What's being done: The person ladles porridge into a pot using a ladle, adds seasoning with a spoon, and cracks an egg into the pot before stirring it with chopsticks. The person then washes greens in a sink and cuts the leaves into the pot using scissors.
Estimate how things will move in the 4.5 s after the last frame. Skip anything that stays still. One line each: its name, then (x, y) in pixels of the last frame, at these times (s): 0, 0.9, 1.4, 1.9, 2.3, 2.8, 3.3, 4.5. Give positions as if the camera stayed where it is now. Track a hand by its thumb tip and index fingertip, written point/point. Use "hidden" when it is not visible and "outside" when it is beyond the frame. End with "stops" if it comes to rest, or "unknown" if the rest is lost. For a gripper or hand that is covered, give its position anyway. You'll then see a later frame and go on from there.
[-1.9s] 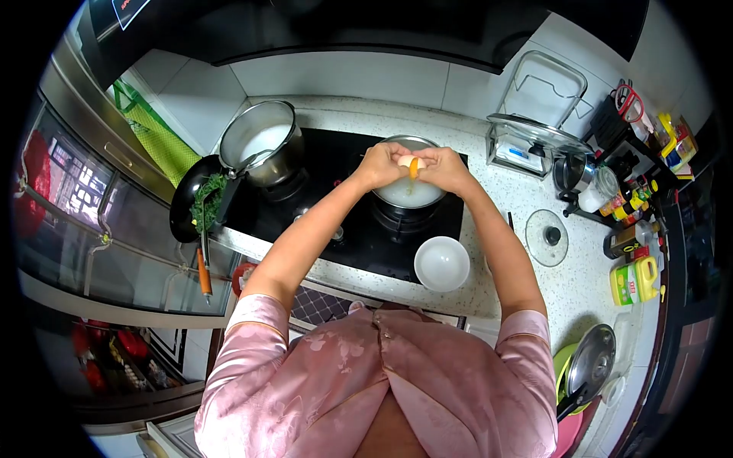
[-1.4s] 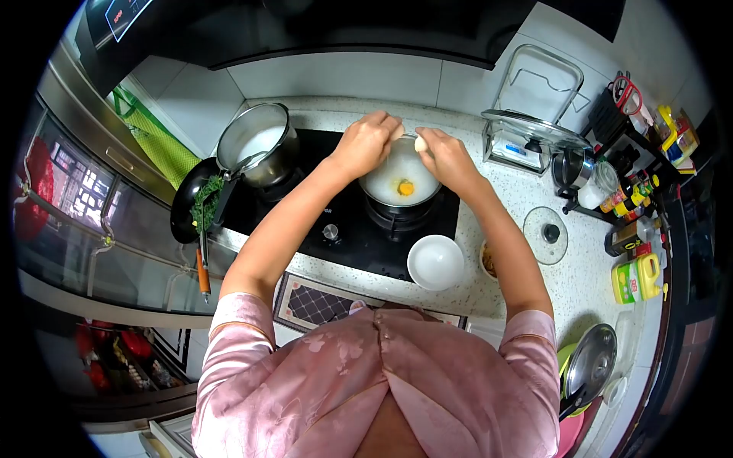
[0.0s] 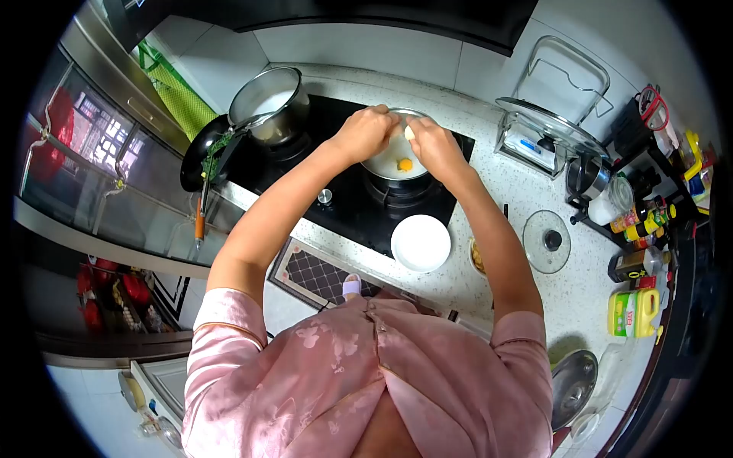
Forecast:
egg shell: (409, 133) (277, 211) (248, 274) hidden hidden hidden hidden hidden
wooden chopsticks: (505, 211) (505, 211) (505, 211) (505, 211) (505, 211) (505, 254) (435, 168) (415, 140)
left hand: (384, 134)/(393, 125) (271, 217)/(283, 208) (243, 266)/(250, 269) (259, 263)/(268, 268) (315, 268)/(316, 276) (333, 281)/(340, 285) (296, 258)/(303, 262) (286, 263)/(291, 264)
right hand: (415, 138)/(411, 121) (282, 213)/(276, 200) (269, 266)/(264, 253) (322, 272)/(324, 263) (379, 308)/(383, 303) (501, 294)/(503, 289) (466, 182)/(465, 176) (413, 128)/(414, 127)

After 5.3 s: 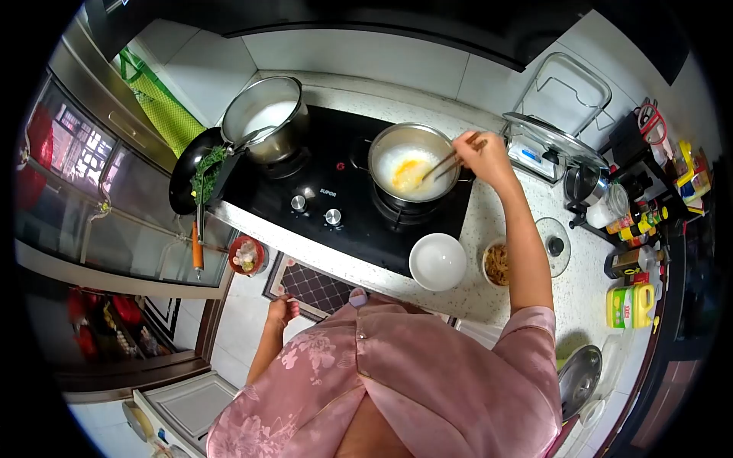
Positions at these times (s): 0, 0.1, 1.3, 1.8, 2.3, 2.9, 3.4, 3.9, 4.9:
wooden chopsticks: (449, 159) (431, 152) (445, 144) (443, 160) (424, 152) (441, 142) (448, 160) (428, 160) (431, 166)
left hand: (286, 295)/(293, 295) (287, 295)/(294, 295) (291, 287)/(297, 290) (286, 290)/(291, 292) (289, 287)/(294, 291) (291, 293)/(296, 297) (291, 298)/(296, 299) (299, 303)/(305, 303) (316, 314)/(320, 314)
right hand: (455, 143)/(457, 147) (441, 145)/(441, 148) (444, 139)/(445, 144) (446, 139)/(447, 144) (430, 146)/(431, 150) (443, 137)/(444, 140) (457, 142)/(455, 147) (435, 155)/(433, 158) (440, 159)/(437, 162)

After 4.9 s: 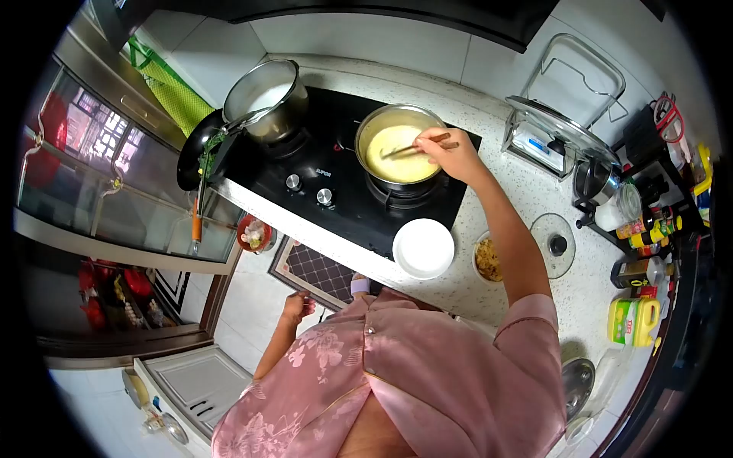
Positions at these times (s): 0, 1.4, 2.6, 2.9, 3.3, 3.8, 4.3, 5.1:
wooden chopsticks: (417, 148) (419, 131) (426, 152) (421, 157) (418, 177) (408, 175) stops
left hand: (306, 292)/(311, 293) (299, 258)/(304, 261) (293, 263)/(298, 264) (294, 260)/(299, 263) (304, 249)/(306, 255) (318, 234)/(312, 248) (353, 239)/(350, 253) (351, 262)/(351, 273)
right hand: (425, 140)/(423, 144) (412, 118)/(414, 123) (420, 131)/(423, 139) (421, 143)/(423, 146) (406, 182)/(412, 178) (464, 220)/(479, 205) (676, 237)/(679, 228) unknown

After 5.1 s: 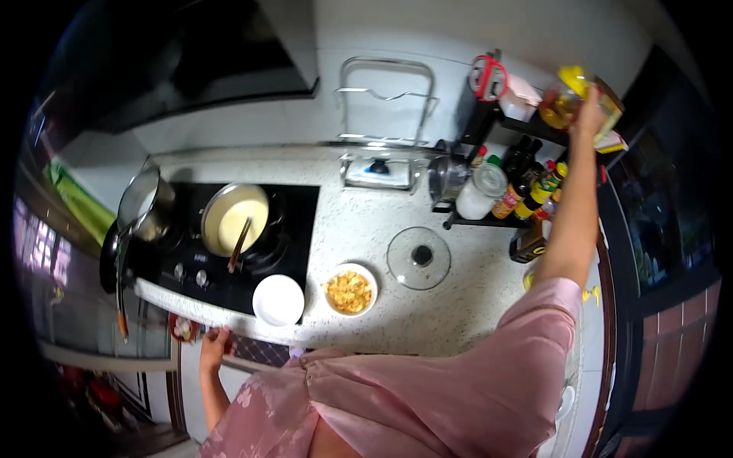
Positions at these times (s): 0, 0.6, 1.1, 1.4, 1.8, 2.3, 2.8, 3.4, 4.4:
oil dispenser with yellow lid: (565, 98) (352, 176) (222, 206) (210, 205) (206, 204) (202, 203) (209, 196) (200, 188) (581, 99)
left hand: (224, 326)/(230, 336) (224, 298)/(228, 306) (205, 317)/(210, 324) (199, 321)/(205, 327) (199, 322)/(204, 328) unknown
right hand: (591, 84)/(583, 95) (421, 123)/(414, 140) (227, 163)/(236, 177) (209, 166)/(223, 175) (204, 167)/(217, 175) (198, 174)/(210, 178) (204, 161)/(218, 167) (210, 138)/(220, 157) (615, 97)/(593, 104)

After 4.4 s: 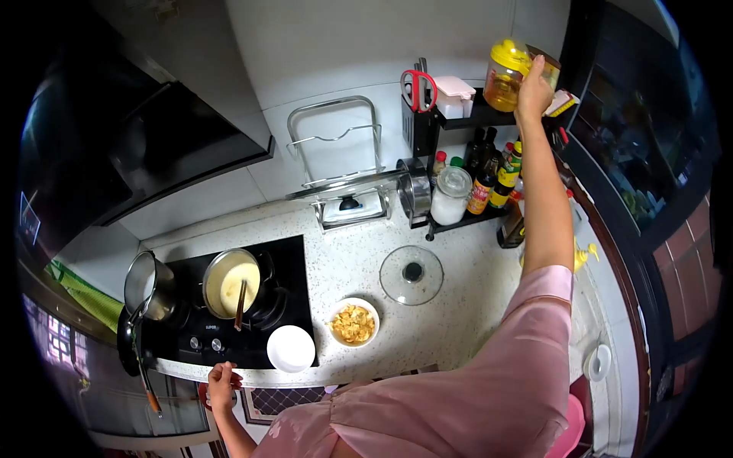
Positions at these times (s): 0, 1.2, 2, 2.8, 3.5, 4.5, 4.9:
oil dispenser with yellow lid: (506, 76) hidden hidden hidden (492, 83) stops
steel lid with black handle: (523, 355) (523, 355) (581, 347) (532, 355) stops
green plastic colander: (492, 393) (492, 393) (496, 373) (460, 334) (470, 331) stops
red-handled scissors: (418, 90) (418, 90) (418, 90) (418, 90) (418, 90) (456, 375) (402, 403)
left hand: (226, 363)/(234, 369) (399, 416)/(395, 423) (463, 389)/(459, 381) (424, 354)/(424, 354) (443, 131)/(419, 125) (464, 394)/(462, 396) (275, 374)/(279, 376)
right hand: (540, 59)/(524, 75) (504, 449)/(530, 443) (553, 435)/(558, 429) (519, 420)/(521, 419) (553, 405)/(553, 410) (476, 404)/(471, 398) (415, 423)/(408, 414)

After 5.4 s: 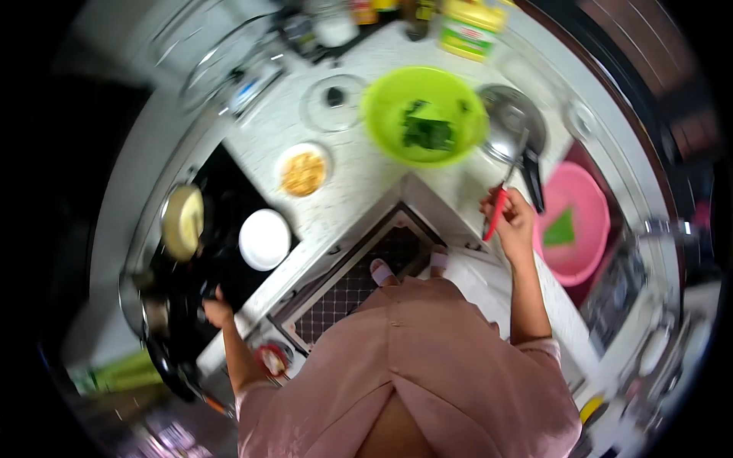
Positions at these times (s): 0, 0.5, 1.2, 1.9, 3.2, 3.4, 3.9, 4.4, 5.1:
red-handled scissors: (503, 192) (623, 241) (602, 223) (550, 209) (551, 231) (551, 231) (550, 233) (549, 235) (586, 242)
green scouring cloth: (559, 229) (559, 229) (559, 229) (567, 229) (575, 255) (588, 245) (587, 268) (557, 277) (557, 277)
left hand: (219, 283)/(210, 298) (329, 229)/(330, 236) (615, 219)/(615, 223) (590, 198)/(582, 199) (590, 217)/(583, 223) (591, 219)/(584, 225) (588, 221)/(582, 227) (586, 221)/(581, 229) (585, 208)/(575, 215)
right hand: (488, 208)/(492, 195) (603, 244)/(612, 247) (606, 242)/(614, 239) (600, 227)/(613, 224) (590, 254)/(593, 250) (598, 255)/(605, 247) (606, 265)/(606, 260) (574, 297)/(571, 294) (577, 254)/(582, 243)

